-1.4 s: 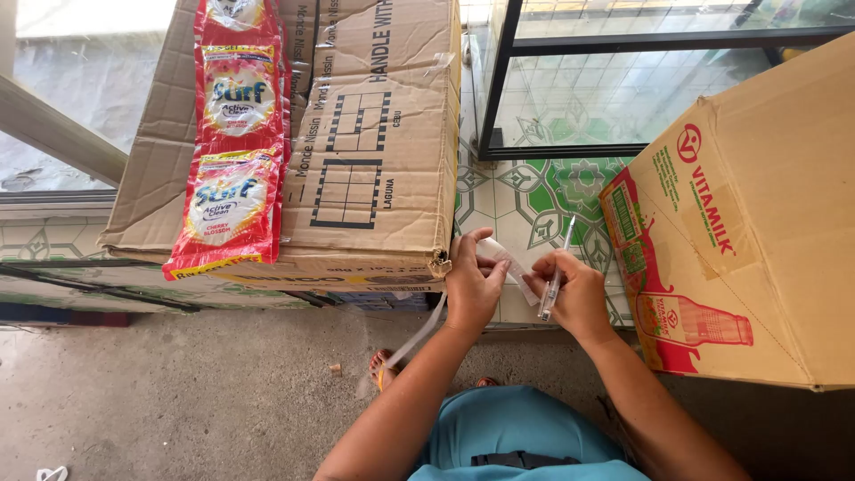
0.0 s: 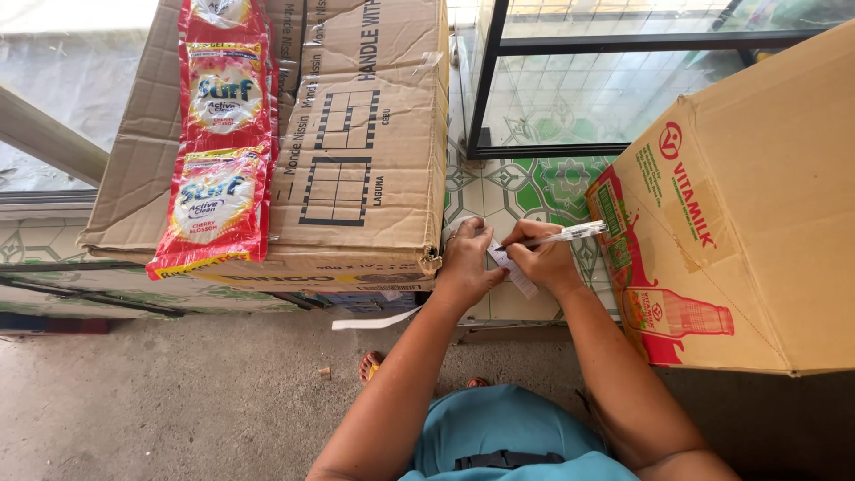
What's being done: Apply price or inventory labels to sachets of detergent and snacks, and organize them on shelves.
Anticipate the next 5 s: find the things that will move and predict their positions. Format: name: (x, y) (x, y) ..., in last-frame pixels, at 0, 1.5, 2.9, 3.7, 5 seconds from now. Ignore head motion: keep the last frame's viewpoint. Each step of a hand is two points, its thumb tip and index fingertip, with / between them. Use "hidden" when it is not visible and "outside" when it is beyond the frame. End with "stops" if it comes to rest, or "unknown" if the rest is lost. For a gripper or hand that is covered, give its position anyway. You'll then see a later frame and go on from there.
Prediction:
clear ballpoint pen: (554, 237) (556, 241) (571, 252) (566, 256) (574, 257)
right hand: (513, 244)/(508, 244) (514, 243)/(511, 246) (523, 256)/(517, 252) (520, 259)/(516, 258) (531, 260)/(527, 261)

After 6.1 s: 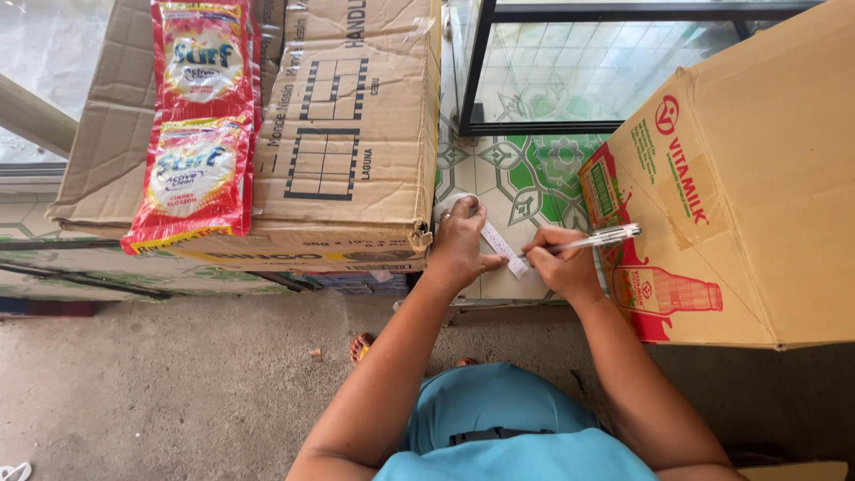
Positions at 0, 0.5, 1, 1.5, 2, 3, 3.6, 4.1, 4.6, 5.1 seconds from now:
clear ballpoint pen: (583, 243) (575, 254) (585, 251) (580, 258) (586, 256) (515, 200) (492, 271) stops
white price label strip: (498, 243) (499, 243) (499, 243) (498, 245) (500, 242) (396, 269) (212, 357) (182, 342) (161, 277) (163, 327)
left hand: (503, 262)/(480, 206) (504, 260)/(480, 205) (503, 261)/(480, 205) (504, 261)/(481, 206) (506, 261)/(482, 205) (401, 294)/(384, 256) (183, 377)/(151, 329) outside/(9, 363) (159, 291)/(161, 258) (157, 330)/(176, 284)
right hand: (534, 249)/(528, 253) (528, 256)/(526, 256) (536, 255)/(533, 258) (534, 261)/(530, 262) (536, 258)/(534, 259) (524, 218)/(533, 200) (266, 378)/(276, 362) (178, 327)/(161, 308) (171, 280)/(146, 241) (161, 298)/(145, 253)

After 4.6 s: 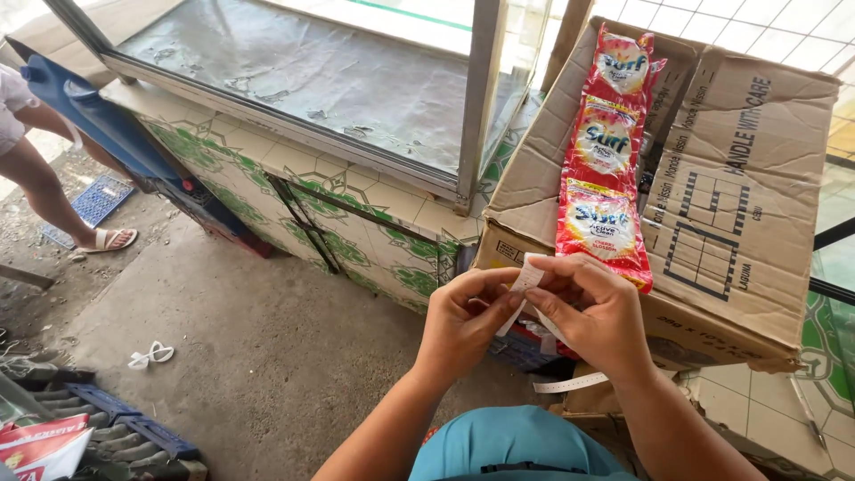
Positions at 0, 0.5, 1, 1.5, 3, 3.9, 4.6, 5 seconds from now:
white price label strip: (524, 287) (504, 323) (499, 331) (509, 320) (533, 347) (554, 302) (562, 291) (538, 338)
left hand: (519, 297)/(521, 272) (500, 324)/(511, 294) (500, 345)/(507, 303) (505, 348)/(517, 333) (518, 367)/(523, 349) (555, 282)/(554, 273) (548, 313)/(560, 298) (534, 308)/(536, 292)
right hand: (533, 293)/(533, 259) (521, 303)/(530, 267) (523, 330)/(529, 319) (533, 336)/(528, 313) (598, 110)/(588, 71) (588, 293)/(586, 270) (586, 299)/(571, 267) (592, 132)/(587, 105)

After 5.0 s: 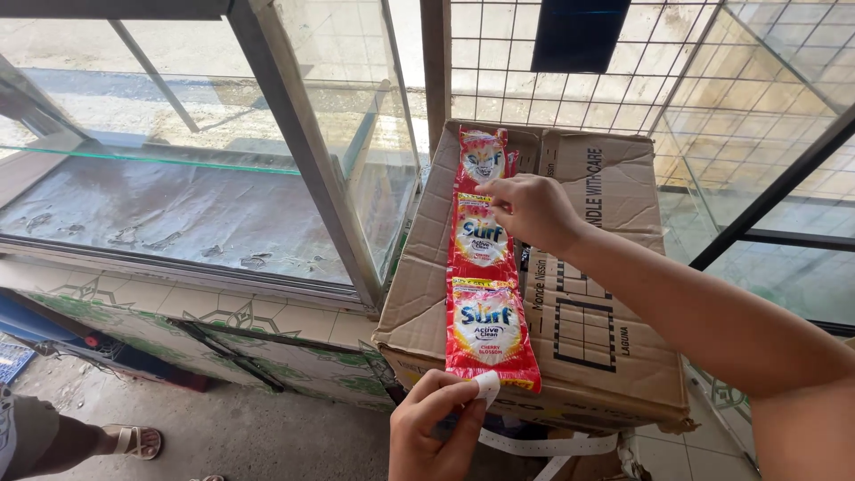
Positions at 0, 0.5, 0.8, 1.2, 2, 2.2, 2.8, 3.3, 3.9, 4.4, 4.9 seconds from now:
white price label strip: (492, 436) (485, 435) (480, 439) (479, 448) (470, 429) (464, 448) (462, 458) (453, 465) (443, 439) (471, 458) (476, 463)
red Surf detergent sachet strip: (482, 247) (482, 247) (482, 247) (482, 247) (482, 247) (482, 247) (471, 259) (530, 91) (559, 221) (535, 318) (520, 297)
left hand: (481, 404)/(479, 385) (476, 396)/(471, 380) (458, 384)/(461, 372) (474, 407)/(473, 383) (444, 417)/(444, 402) (437, 415)/(436, 401) (430, 429)/(431, 416) (415, 441)/(416, 427) (418, 428)/(420, 412) (438, 394)/(426, 358) (451, 407)/(424, 350)
right hand: (493, 213)/(481, 192) (490, 242)/(468, 214) (497, 321)/(490, 311) (487, 401)/(477, 383) (499, 311)/(483, 294) (512, 334)/(482, 309) (517, 361)/(490, 328) (568, 36)/(554, 23) (577, 78)/(561, 63) (509, 214)/(499, 199) (470, 409)/(453, 383)

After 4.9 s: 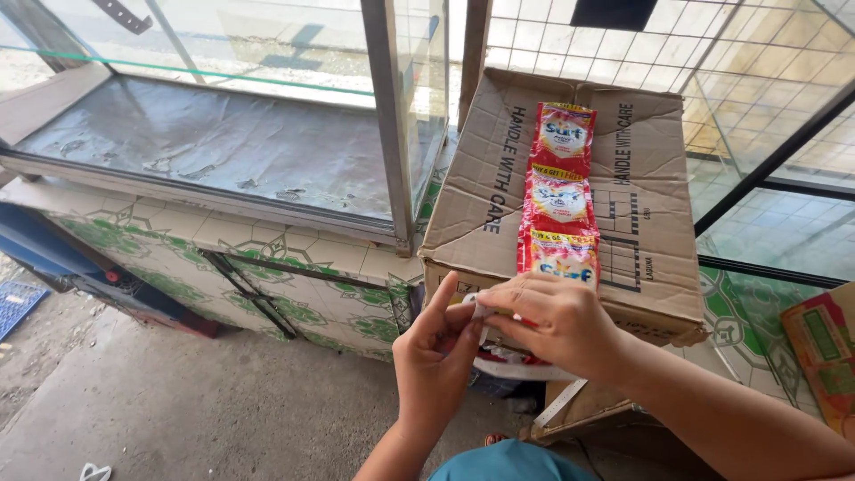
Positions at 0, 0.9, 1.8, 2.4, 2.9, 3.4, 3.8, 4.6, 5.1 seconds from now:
white price label strip: (497, 369) (495, 356) (501, 363) (508, 372) (499, 361) (499, 369) (508, 379) (523, 392) (516, 364)
left hand: (475, 325)/(453, 276) (459, 318)/(457, 300) (484, 330)/(459, 277) (488, 339)/(461, 284) (470, 322)/(441, 276) (486, 321)/(452, 268) (494, 343)/(459, 287) (508, 358)/(477, 294) (479, 357)/(456, 304)
right hand: (495, 323)/(482, 298) (557, 151)/(551, 143) (498, 324)/(490, 298) (514, 332)/(495, 300) (552, 222)/(534, 207) (554, 256)/(538, 233) (514, 344)/(502, 311) (535, 342)/(519, 309) (560, 311)/(523, 280)

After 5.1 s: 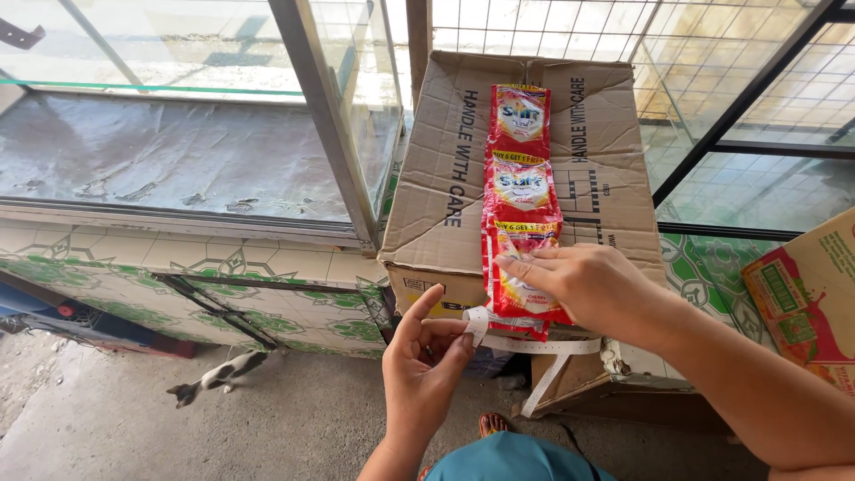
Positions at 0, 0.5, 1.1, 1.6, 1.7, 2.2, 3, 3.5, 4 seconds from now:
white price label strip: (505, 343) (501, 367) (514, 369) outside outside outside outside hidden hidden
red Surf detergent sachet strip: (521, 194) (521, 194) (534, 201) outside outside outside outside outside hidden
left hand: (467, 341)/(438, 290) (455, 339)/(461, 332) (434, 370)/(431, 351) outside outside outside outside unknown
right hand: (543, 283)/(503, 257) (548, 193)/(540, 181) (519, 99)/(520, 91) (317, 412)/(304, 388) outside outside outside outside outside

